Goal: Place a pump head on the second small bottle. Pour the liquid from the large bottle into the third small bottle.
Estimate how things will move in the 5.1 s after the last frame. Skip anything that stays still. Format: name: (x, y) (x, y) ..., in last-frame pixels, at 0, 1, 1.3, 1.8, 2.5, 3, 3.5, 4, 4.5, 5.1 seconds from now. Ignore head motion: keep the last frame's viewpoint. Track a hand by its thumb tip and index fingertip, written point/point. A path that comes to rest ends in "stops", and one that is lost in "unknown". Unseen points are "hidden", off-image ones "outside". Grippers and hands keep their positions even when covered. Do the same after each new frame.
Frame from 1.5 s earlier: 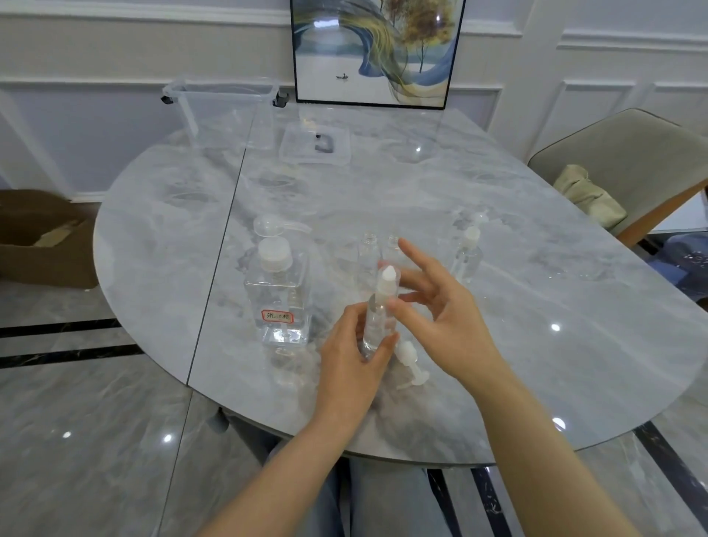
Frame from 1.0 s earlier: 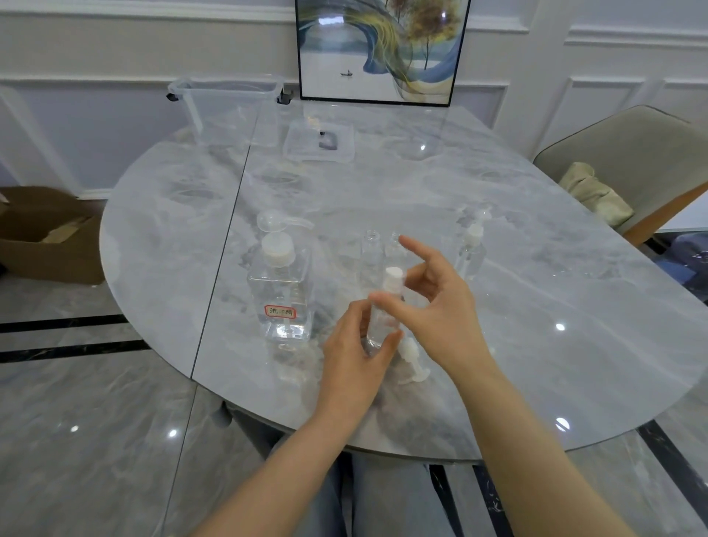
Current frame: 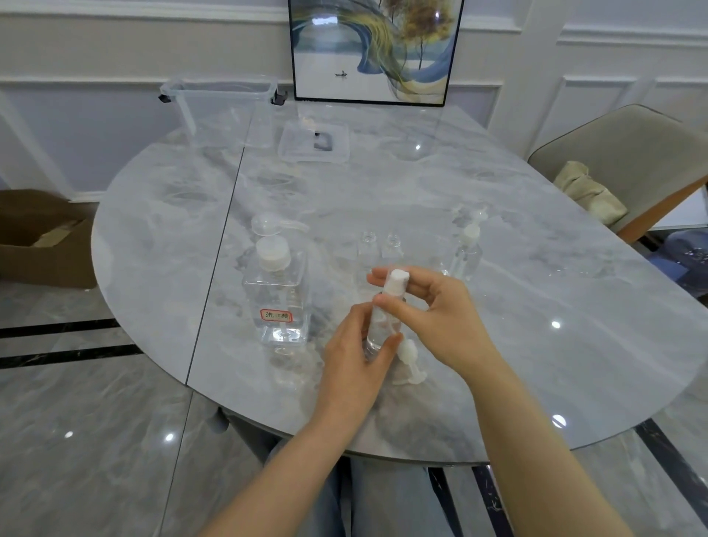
small clear bottle with white pump: (385, 313) (395, 306) (461, 231) (436, 247) stops
left hand: (398, 330)/(388, 315) (401, 335)/(384, 294) (390, 329)/(383, 301) (386, 330)/(385, 313) (383, 329)/(386, 314) (378, 330)/(386, 315) (366, 335)/(385, 318) (367, 324)/(382, 304) (371, 270)/(340, 230) (381, 261)/(355, 232)
right hand: (379, 297)/(377, 273) (390, 303)/(399, 284) (453, 221)/(465, 206) (431, 243)/(445, 216) (427, 246)/(444, 217) (443, 271)/(435, 251) (393, 356)/(414, 347) (398, 345)/(409, 333) (397, 326)/(406, 316) (408, 306)/(408, 276)

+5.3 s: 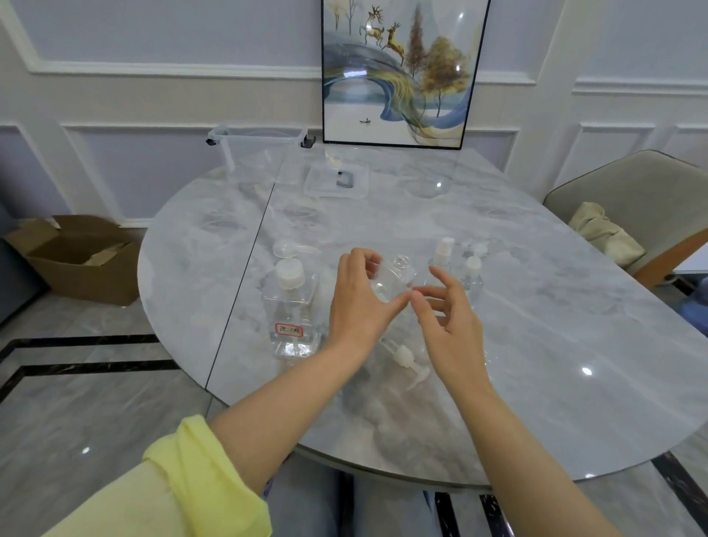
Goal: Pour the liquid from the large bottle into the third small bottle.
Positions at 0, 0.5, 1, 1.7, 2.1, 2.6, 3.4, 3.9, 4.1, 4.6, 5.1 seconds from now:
small clear uncapped bottle: (393, 279) (396, 292) (349, 300) (346, 294) (345, 289) (330, 283) (338, 289) stops
left hand: (413, 288)/(380, 263) (388, 320)/(369, 280) (282, 203)/(290, 191) (283, 214)/(309, 240) (304, 182)/(319, 217) (322, 200)/(330, 242) (328, 211)/(335, 249) (333, 213)/(333, 250) stops
right hand: (414, 293)/(427, 266) (402, 285)/(405, 270) (350, 294)/(354, 270) (332, 293)/(340, 260) (333, 300)/(336, 271) (333, 293)/(338, 263) (335, 298)/(344, 270) stops

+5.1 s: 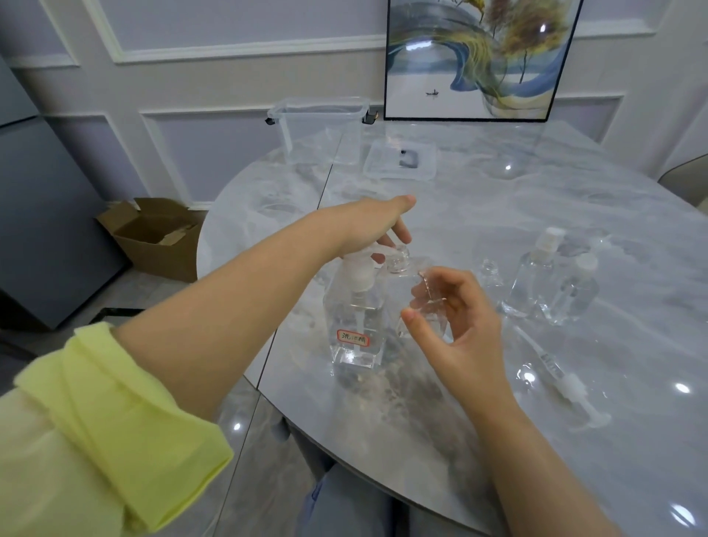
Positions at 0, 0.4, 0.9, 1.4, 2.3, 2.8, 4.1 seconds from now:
left hand: (411, 193)/(409, 242) (412, 192)/(408, 241) (412, 193)/(410, 242) (415, 166)/(405, 223) (415, 169)/(406, 228) (416, 171)/(407, 228) (420, 181)/(408, 236)

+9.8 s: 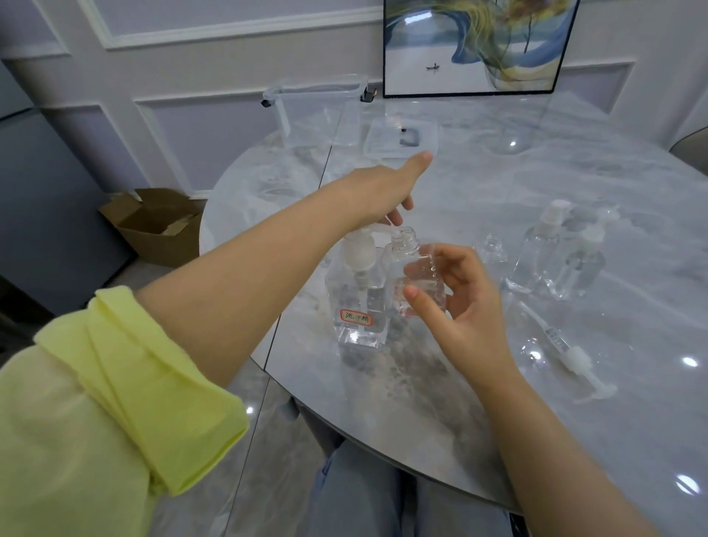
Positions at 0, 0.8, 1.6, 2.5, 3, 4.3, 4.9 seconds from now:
left hand: (424, 150)/(411, 211) (425, 156)/(411, 216) (422, 159)/(408, 217) (426, 160)/(407, 208) (421, 158)/(406, 207) (423, 166)/(404, 221) (420, 160)/(406, 217)

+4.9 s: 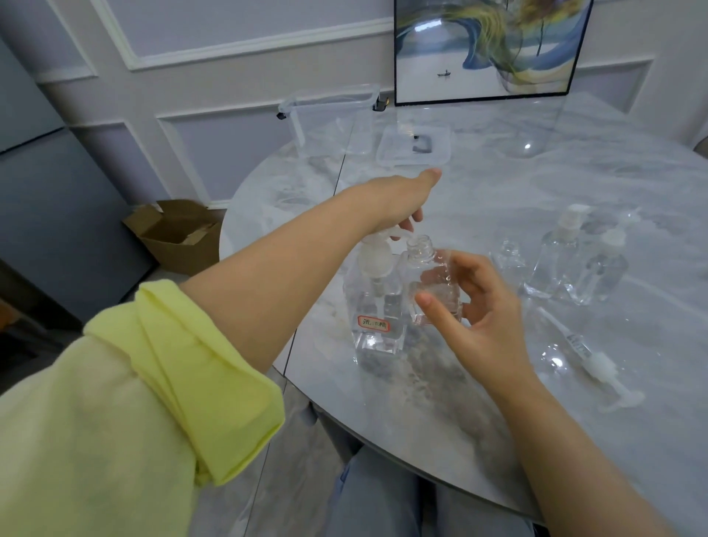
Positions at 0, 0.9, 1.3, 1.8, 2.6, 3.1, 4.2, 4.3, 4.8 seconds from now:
right hand: (422, 291)/(439, 253) (421, 289)/(438, 251) (422, 290)/(439, 251) (424, 289)/(440, 249) (425, 286)/(445, 236) stops

